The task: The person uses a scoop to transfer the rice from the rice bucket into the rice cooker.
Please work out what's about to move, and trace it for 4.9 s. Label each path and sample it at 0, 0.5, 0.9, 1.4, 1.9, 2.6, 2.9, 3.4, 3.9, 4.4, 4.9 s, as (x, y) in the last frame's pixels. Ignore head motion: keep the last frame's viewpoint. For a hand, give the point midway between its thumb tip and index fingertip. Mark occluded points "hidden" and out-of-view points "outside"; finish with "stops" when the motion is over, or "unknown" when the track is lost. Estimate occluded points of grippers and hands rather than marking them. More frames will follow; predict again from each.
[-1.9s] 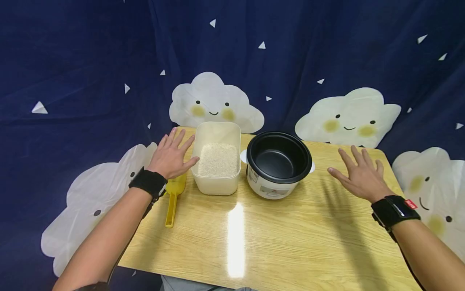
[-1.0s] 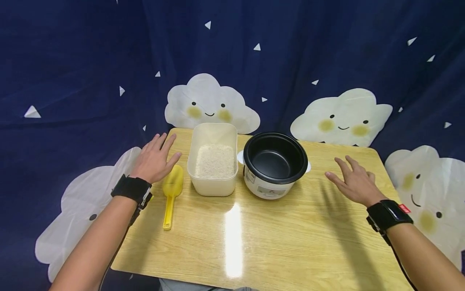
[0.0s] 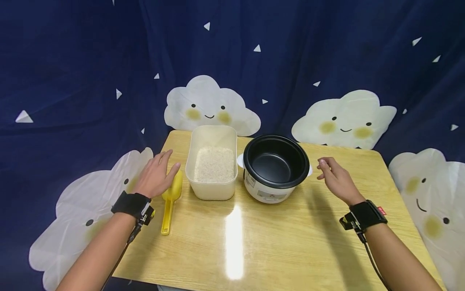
yellow plastic scoop: (171, 196) (171, 196) (171, 196) (171, 196) (172, 197) (172, 198) (174, 198) (175, 198) (175, 198) (170, 196) (168, 180)
left hand: (177, 157) (172, 168) (176, 178) (172, 198) (172, 203) (172, 208) (174, 209) (174, 209) (174, 209) (171, 207) (169, 190)
right hand: (321, 161) (314, 162) (307, 168) (307, 165) (305, 168) (306, 169) unknown

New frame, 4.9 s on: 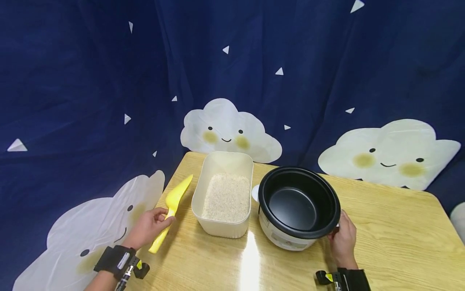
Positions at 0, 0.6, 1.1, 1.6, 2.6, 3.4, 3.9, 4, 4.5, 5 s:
yellow plastic scoop: (172, 208) (169, 183) (182, 172) (198, 173) (217, 182) (222, 180) (225, 180) (226, 180) (229, 181) (229, 182)
left hand: (174, 218) (169, 194) (179, 183) (193, 183) (210, 186) (211, 189) (216, 188) (216, 188) stops

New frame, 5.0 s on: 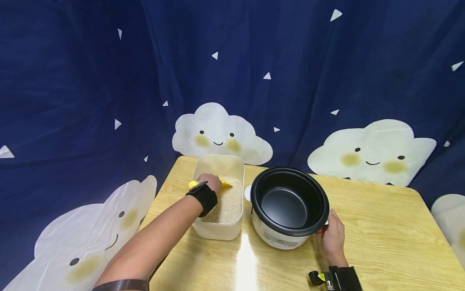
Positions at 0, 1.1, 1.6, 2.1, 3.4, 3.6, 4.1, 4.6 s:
yellow plastic scoop: (222, 184) (218, 192) (219, 195) stops

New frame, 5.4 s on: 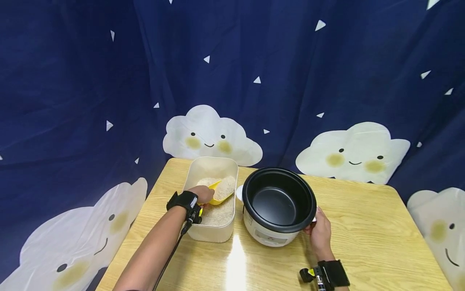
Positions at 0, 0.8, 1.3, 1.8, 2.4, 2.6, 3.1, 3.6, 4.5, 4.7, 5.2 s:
yellow plastic scoop: (217, 195) (215, 191) (213, 191) (212, 189) (210, 187) (210, 187) (214, 186) (227, 184) (258, 191) (260, 191) (262, 192)
left hand: (211, 199) (211, 194) (209, 196) (208, 196) (205, 196) (205, 196) (210, 195) (221, 193) (251, 198) stops

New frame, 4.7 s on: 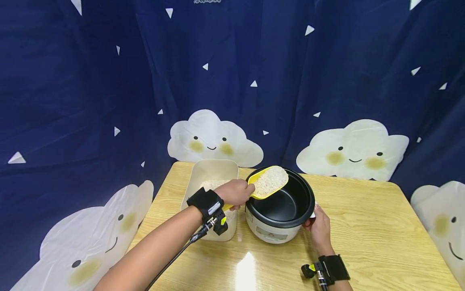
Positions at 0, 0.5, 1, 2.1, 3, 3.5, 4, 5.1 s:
yellow plastic scoop: (257, 188) (259, 190) (260, 190) (257, 182) (255, 174) (257, 172) (257, 170) (217, 169)
left hand: (250, 195) (252, 195) (253, 194) (250, 189) (249, 181) (251, 178) (250, 176) (212, 175)

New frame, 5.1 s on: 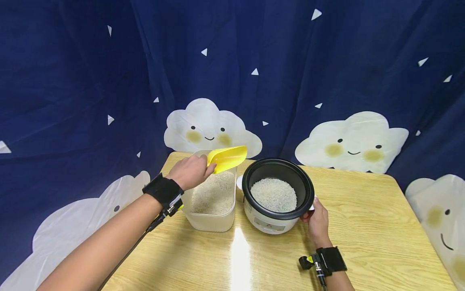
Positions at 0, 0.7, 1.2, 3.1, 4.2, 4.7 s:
yellow plastic scoop: (217, 162) (201, 165) (205, 166) (209, 177) (212, 182) (212, 184)
left hand: (211, 168) (195, 169) (195, 168) (202, 178) (205, 183) (207, 187)

